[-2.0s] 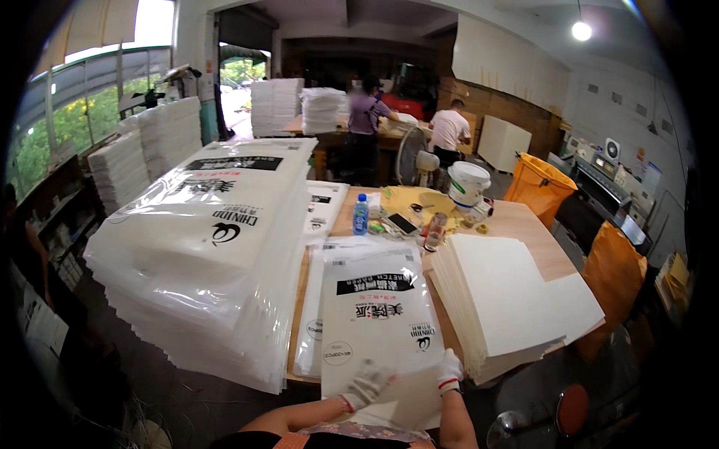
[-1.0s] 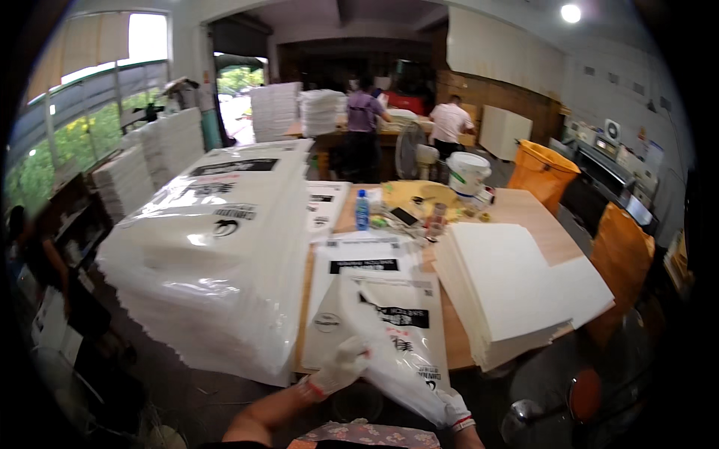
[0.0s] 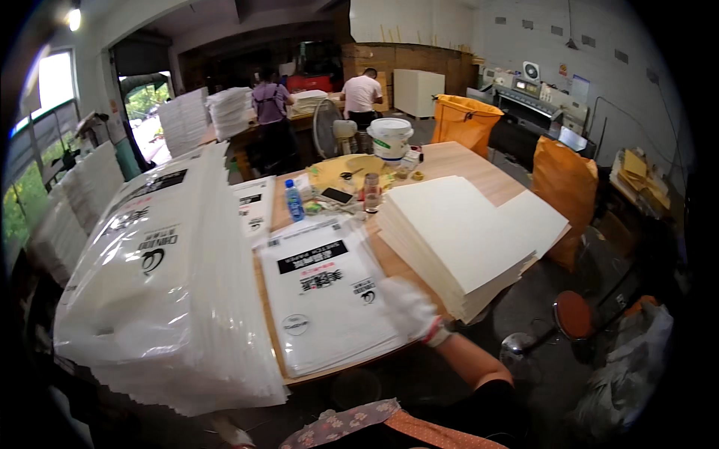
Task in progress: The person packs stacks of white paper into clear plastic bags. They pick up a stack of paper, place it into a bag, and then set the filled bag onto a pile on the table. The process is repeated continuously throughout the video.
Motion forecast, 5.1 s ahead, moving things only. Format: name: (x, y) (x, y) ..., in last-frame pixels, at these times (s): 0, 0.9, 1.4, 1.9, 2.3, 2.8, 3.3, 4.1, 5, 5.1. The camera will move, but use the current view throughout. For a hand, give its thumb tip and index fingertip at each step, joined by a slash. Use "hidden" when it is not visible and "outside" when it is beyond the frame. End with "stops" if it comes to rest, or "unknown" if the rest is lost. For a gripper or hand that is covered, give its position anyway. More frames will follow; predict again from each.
printed clear plastic bag: (326, 290) (326, 290) (323, 288) (325, 273) (337, 274) (342, 270) (360, 331) (361, 333) (142, 221) (142, 221)
stack of white paper: (461, 228) (443, 298) (435, 302) (393, 341) (371, 322) (364, 335) (362, 337) (367, 335) hidden hidden
left hand: (206, 405)/(205, 397) (388, 340)/(395, 321) (354, 335)/(346, 324) (387, 282)/(386, 269) (394, 341)/(396, 319) (306, 332)/(297, 329) (334, 415)/(326, 408) (330, 380)/(331, 380) (125, 385)/(124, 375) (200, 421)/(198, 416)
right hand: (384, 315)/(382, 288) (493, 313)/(488, 313) (445, 336)/(445, 327) (429, 365)/(439, 359) (408, 284)/(414, 277) (408, 295)/(412, 297) (430, 355)/(427, 330) (450, 358)/(445, 355) (306, 369)/(286, 354) (386, 317)/(384, 294)

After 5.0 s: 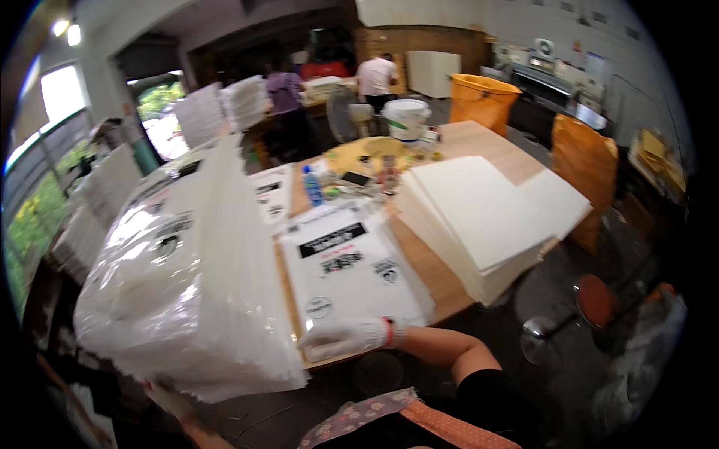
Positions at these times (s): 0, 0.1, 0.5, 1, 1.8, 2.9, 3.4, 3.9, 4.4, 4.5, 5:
printed clear plastic bag: (346, 269) (346, 269) (346, 269) (346, 269) (341, 266) (379, 327) (371, 301) (145, 221) (157, 222) stops
stack of white paper: (474, 208) (474, 208) (477, 198) (454, 282) (405, 328) (380, 332) (372, 304) (144, 222) hidden hidden hidden
stack of white paper: hidden hidden hidden hidden (473, 210) (473, 210) (473, 210) (473, 210) (473, 210) (479, 209) (466, 281)
left hand: (148, 381)/(147, 371) (223, 412)/(221, 407) (381, 359)/(380, 357) (403, 324)/(407, 305) (362, 257)/(363, 260) (344, 407)/(343, 402) (350, 334)/(348, 332) (49, 292)/(44, 280) (302, 413)/(303, 410) (331, 393)/(330, 392) (421, 315)/(423, 309)
right hand: (320, 355)/(301, 341) (402, 301)/(399, 278) (489, 237)/(488, 230) (509, 301)/(499, 302) (448, 361)/(455, 357) (459, 382)/(458, 357) (426, 343)/(415, 337) (217, 294)/(205, 303) (473, 277)/(479, 248) (484, 269)/(487, 245) (481, 306)/(471, 302)

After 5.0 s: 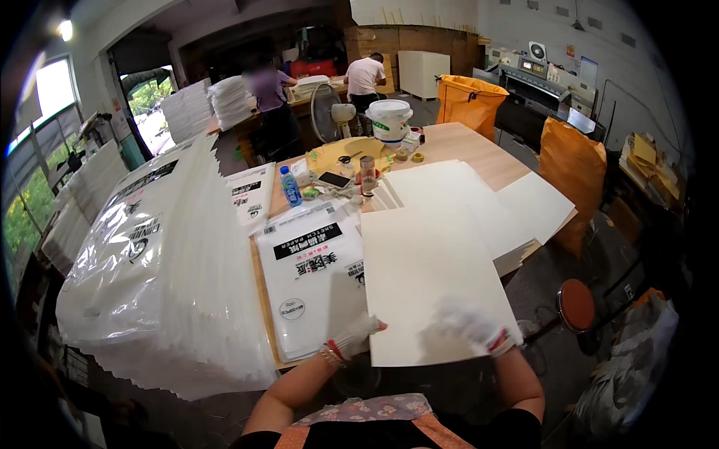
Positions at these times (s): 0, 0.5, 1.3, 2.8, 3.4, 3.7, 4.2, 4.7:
printed clear plastic bag: (317, 272) (317, 272) (340, 252) (204, 250) (122, 227) stops
stack of white paper: (433, 286) (417, 294) (366, 310) (196, 255) hidden hidden hidden hidden
stack of white paper: hidden hidden (446, 212) (446, 212) (446, 212) (449, 209) (430, 283) (410, 292)
left hand: (387, 320)/(390, 313) (378, 338)/(378, 324) (379, 317)/(377, 300) (102, 330)/(94, 318) (204, 403)/(206, 399) (320, 380)/(321, 382) (387, 314)/(391, 304) (371, 333)/(368, 318)
right hand: (450, 312)/(440, 308) (422, 325)/(424, 316) (409, 301)/(424, 295) (326, 302)/(314, 282) (370, 306)/(369, 278) (454, 263)/(462, 240) (457, 312)/(450, 311) (422, 322)/(424, 320)

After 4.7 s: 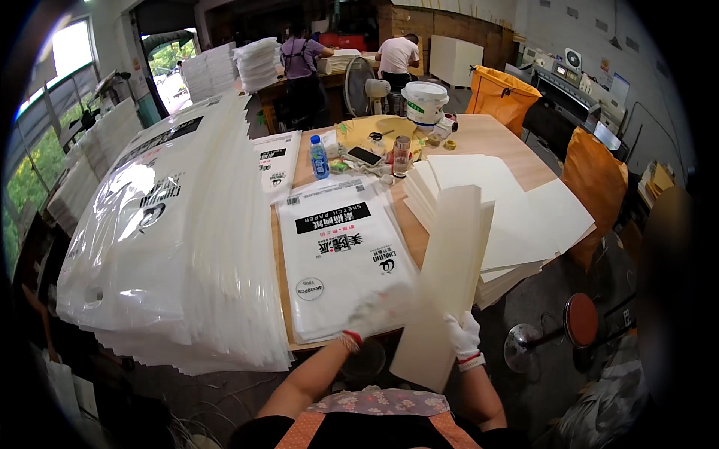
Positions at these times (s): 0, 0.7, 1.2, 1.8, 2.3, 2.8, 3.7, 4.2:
printed clear plastic bag: (340, 253) (361, 228) (364, 261) (367, 302) (179, 172) (142, 176) stops
stack of white paper: (447, 286) (394, 296) (371, 305) (372, 307) (170, 179) hidden hidden hidden
stack of white paper: hidden (491, 209) (491, 209) (491, 209) (491, 209) (491, 209) (441, 283) (437, 289)
left hand: (395, 321)/(392, 305) (423, 298)/(422, 273) (315, 336)/(313, 331) (332, 353)/(335, 350) (42, 274)/(45, 266) (150, 357)/(151, 348) (390, 315)/(397, 306) (414, 344)/(413, 321)
right hand: (449, 317)/(451, 315) (428, 298)/(436, 291) (434, 322)/(441, 295) (455, 347)/(450, 347) (317, 250)/(304, 236) (362, 296)/(356, 266) (493, 296)/(489, 292) (444, 320)/(446, 316)

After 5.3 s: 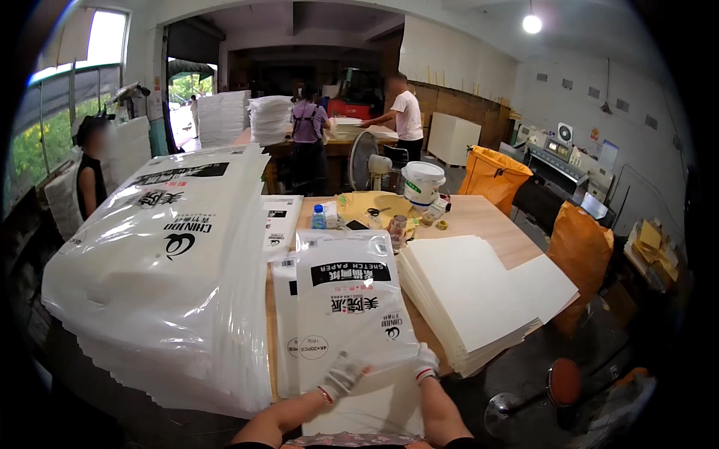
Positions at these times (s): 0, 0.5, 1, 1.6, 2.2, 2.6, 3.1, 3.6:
printed clear plastic bag: (351, 305) (351, 358) (353, 366) (188, 217) (150, 217) stops
stack of white paper: (359, 359) (353, 366) (358, 369) (197, 246) hidden hidden hidden hidden
printed clear plastic bag: (285, 314) (285, 314) (285, 314) (285, 314) (285, 314) (285, 314) (285, 314) (331, 317)
stack of white paper: (470, 290) (470, 290) (470, 290) (470, 290) (470, 290) (474, 285) (440, 358) (429, 364)
left hand: (356, 373)/(359, 361) (293, 427)/(292, 421) (293, 429)/(293, 431) (29, 236)/(36, 229) (189, 422)/(197, 423) (381, 400)/(383, 398) (394, 400)/(395, 379) (344, 351)/(340, 348)
right hand: (417, 352)/(422, 345) (416, 414)/(410, 413) (432, 424)/(429, 427) (314, 328)/(304, 305) (429, 351)/(435, 326) (467, 333)/(468, 325) (460, 382)/(450, 380) (435, 399)/(438, 390)

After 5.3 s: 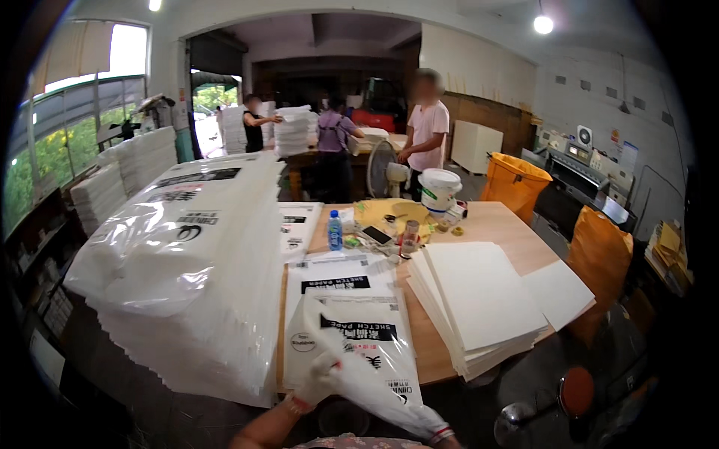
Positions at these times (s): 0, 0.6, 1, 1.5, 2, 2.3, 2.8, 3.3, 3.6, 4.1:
printed clear plastic bag: (365, 354) (182, 177) (188, 200) stops
stack of white paper: (365, 357) (169, 180) hidden hidden hidden hidden hidden hidden hidden hidden
printed clear plastic bag: (331, 292) (331, 292) (331, 292) (331, 292) (331, 292) (331, 292) (337, 308) (366, 293) (373, 309) (378, 355)
stack of white paper: (485, 292) (485, 292) (485, 292) (501, 287) (461, 358) (447, 351) (412, 360) (377, 365) (372, 357) (373, 364)
left hand: (337, 370)/(340, 368) (74, 198)/(72, 190) (191, 377)/(199, 377) (337, 393)/(337, 391) (389, 372)/(398, 358) (401, 427)/(415, 394) (358, 340)/(354, 337) (402, 370)/(404, 349) (331, 371)/(328, 358) (304, 431)/(306, 428)
right hand: (425, 408)/(418, 407) (261, 269)/(247, 274) (370, 347)/(368, 327) (481, 328)/(487, 320) (485, 377)/(479, 373) (433, 390)/(432, 385) (433, 414)/(436, 410) (426, 365)/(432, 361) (425, 367)/(436, 351) (431, 430)/(434, 413)

